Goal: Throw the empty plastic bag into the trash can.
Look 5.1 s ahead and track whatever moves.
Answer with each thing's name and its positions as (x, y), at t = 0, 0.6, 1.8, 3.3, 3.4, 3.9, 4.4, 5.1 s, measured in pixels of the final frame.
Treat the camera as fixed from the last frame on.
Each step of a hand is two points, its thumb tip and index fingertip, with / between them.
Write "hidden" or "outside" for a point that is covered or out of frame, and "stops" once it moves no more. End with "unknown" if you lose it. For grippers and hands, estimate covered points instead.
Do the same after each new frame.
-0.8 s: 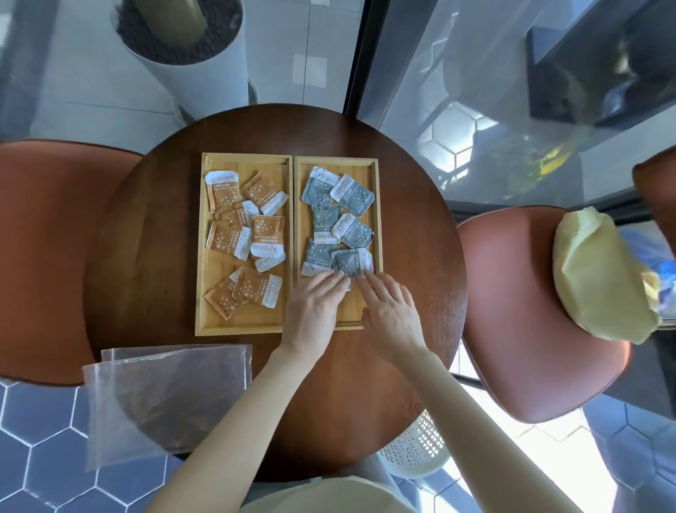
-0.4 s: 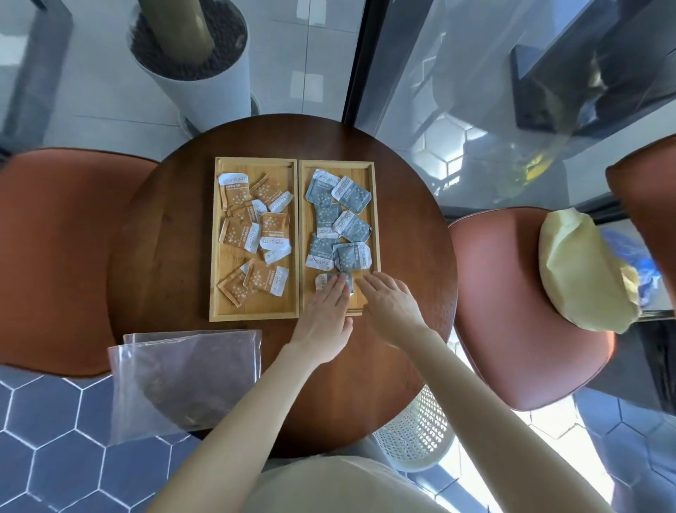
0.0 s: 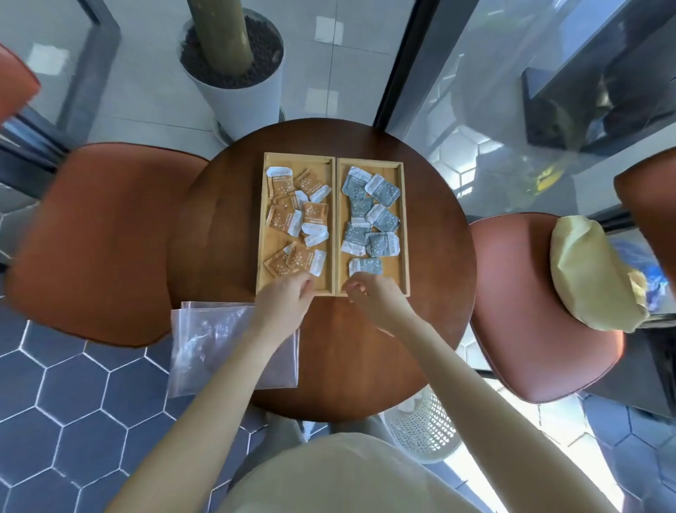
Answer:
clear plastic bag: (224, 347) (238, 345) (228, 359) (307, 374) (325, 376) (485, 472) outside (462, 435)
left hand: (311, 279)/(310, 284) (185, 352)/(163, 338) (190, 351)/(195, 345) (274, 355)/(270, 352) (290, 360)/(284, 361) (430, 467)/(434, 459) (499, 499)/(498, 496) (408, 423)/(413, 390)
right hand: (352, 285)/(344, 288) (292, 360)/(286, 328) (258, 340)/(257, 324) (361, 352)/(352, 346) (376, 356)/(371, 347) (538, 454)/(533, 449) outside (473, 461)/(476, 457)

